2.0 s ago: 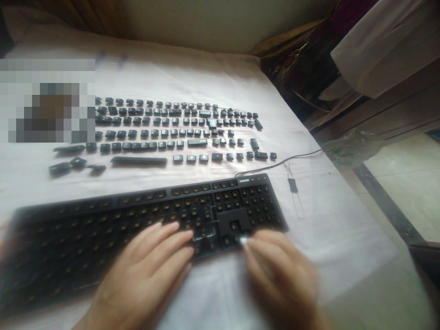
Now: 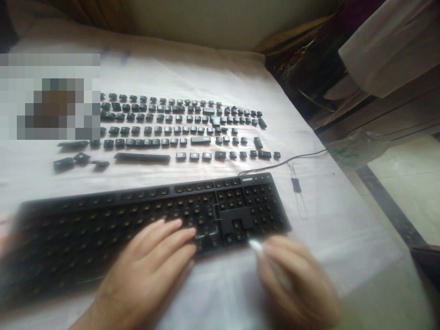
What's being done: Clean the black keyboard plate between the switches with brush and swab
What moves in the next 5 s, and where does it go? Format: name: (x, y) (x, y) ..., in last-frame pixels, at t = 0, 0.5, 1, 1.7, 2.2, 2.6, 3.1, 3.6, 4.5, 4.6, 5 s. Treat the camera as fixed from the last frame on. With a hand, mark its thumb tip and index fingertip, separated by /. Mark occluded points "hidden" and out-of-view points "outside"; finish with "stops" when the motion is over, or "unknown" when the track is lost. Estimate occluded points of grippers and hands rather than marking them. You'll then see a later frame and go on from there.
white cleaning wipe: (257, 247) (235, 243) (232, 241) (232, 241) (246, 224) (239, 225) (237, 225) (253, 256) (216, 293) (215, 304) (201, 328)
left hand: (186, 262)/(195, 250) (187, 262)/(195, 251) (187, 262)/(196, 250) (187, 261)/(195, 250) (187, 259)/(196, 251) (186, 261)/(195, 251) (186, 260)/(195, 250) (188, 271)/(198, 250) (187, 295)/(190, 301) (183, 309)/(183, 314) (188, 322)/outside
right hand: (267, 252)/(266, 253) (242, 247)/(240, 251) (241, 245)/(237, 248) (240, 245)/(235, 249) (254, 226)/(253, 231) (245, 227)/(244, 233) (245, 228)/(242, 233) (245, 250)/(252, 258) (206, 300)/(202, 292) (207, 319)/(198, 300) outside

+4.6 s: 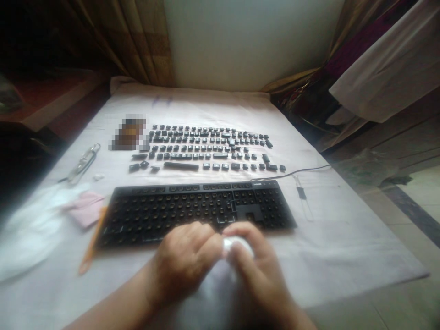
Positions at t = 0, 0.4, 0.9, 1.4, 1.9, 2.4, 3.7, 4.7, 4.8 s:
white cleaning wipe: (236, 244) (229, 248) (247, 234) (251, 205) (249, 195) (240, 197) (245, 194) (246, 197) (246, 197)
left hand: (216, 247)/(215, 255) (222, 242)/(214, 267) (236, 223)/(222, 247) (245, 197)/(235, 223) (235, 223)/(240, 225) (236, 223)/(240, 219) (233, 220)/(234, 214) (231, 217)/(230, 209) (232, 216)/(231, 207)
right hand: (232, 243)/(226, 239) (229, 254)/(224, 250) (238, 232)/(235, 229) (254, 206)/(254, 206) (255, 199)/(251, 196) (248, 199)/(242, 200) (251, 196)/(246, 196) (253, 197)/(247, 202) (253, 197)/(247, 202)

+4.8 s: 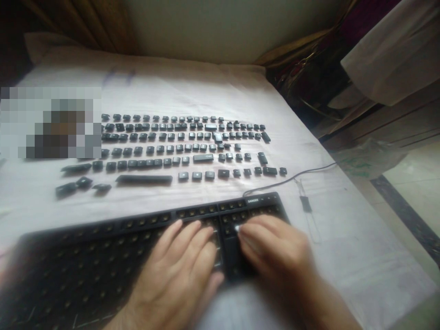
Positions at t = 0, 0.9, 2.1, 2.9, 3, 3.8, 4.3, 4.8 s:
white cleaning wipe: (239, 229) (238, 229) (248, 227) (249, 226) (249, 226) (264, 227) (255, 224) (254, 223)
left hand: (218, 267)/(217, 247) (177, 218)/(177, 197) (180, 218)/(178, 210) stops
right hand: (248, 231)/(240, 236) (247, 230)/(240, 235) (257, 229)/(251, 233) (257, 226)/(250, 230) (257, 227)/(250, 233) (260, 223)/(256, 224) (253, 219)/(248, 219) (251, 217)/(247, 219)

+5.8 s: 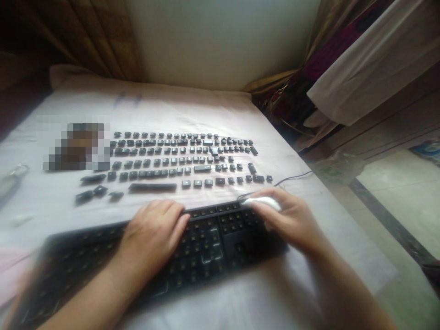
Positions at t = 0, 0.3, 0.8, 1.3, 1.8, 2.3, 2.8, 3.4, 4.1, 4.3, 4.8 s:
white cleaning wipe: (263, 202) (251, 202) (241, 220) (240, 222) (239, 222) (241, 220) (231, 224) (232, 224) (249, 209) (247, 209) (244, 210)
right hand: (251, 202)/(250, 201) (244, 200)/(244, 200) (239, 216)/(238, 221) (238, 219)/(236, 225) (237, 217)/(236, 224) (237, 216)/(235, 220) (228, 219)/(226, 224) (228, 219)/(226, 223) (246, 203)/(243, 206) (243, 205)/(240, 209) (241, 205)/(239, 209)

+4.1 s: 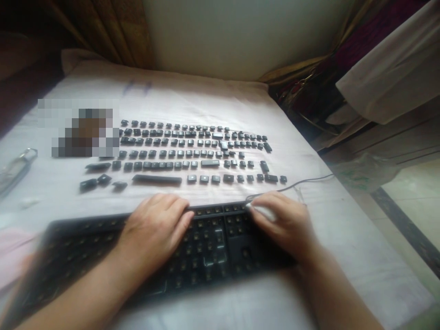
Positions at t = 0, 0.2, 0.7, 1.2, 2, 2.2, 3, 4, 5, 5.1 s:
white cleaning wipe: (260, 212) (258, 212) (253, 212) (254, 212) (249, 214) (246, 214) (245, 213) (237, 214) (274, 203) (276, 205)
right hand: (256, 205)/(253, 208) (253, 207)/(249, 210) (251, 207)/(248, 210) (250, 206)/(247, 209) (246, 208)/(241, 213) (243, 209)/(239, 213) (242, 207)/(238, 211) (234, 210)/(231, 213) (261, 199)/(259, 198) (264, 201)/(260, 201)

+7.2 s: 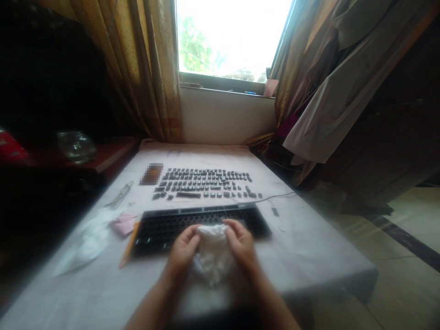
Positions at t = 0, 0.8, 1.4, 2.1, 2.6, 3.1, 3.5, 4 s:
white cleaning wipe: (213, 252) (210, 242) (214, 244) (204, 254) (200, 253) (194, 253) (194, 249) (198, 249)
left hand: (203, 232)/(204, 229) (204, 228)/(208, 234) (206, 230)/(205, 237) (206, 237)/(206, 243) (203, 231)/(202, 239) (199, 226)/(199, 233) stops
right hand: (226, 225)/(222, 223) (215, 213)/(218, 230) (229, 215)/(224, 229) (208, 233)/(207, 232) (209, 228)/(209, 229) (205, 236)/(194, 234) (199, 251)/(199, 254) (206, 233)/(204, 235)

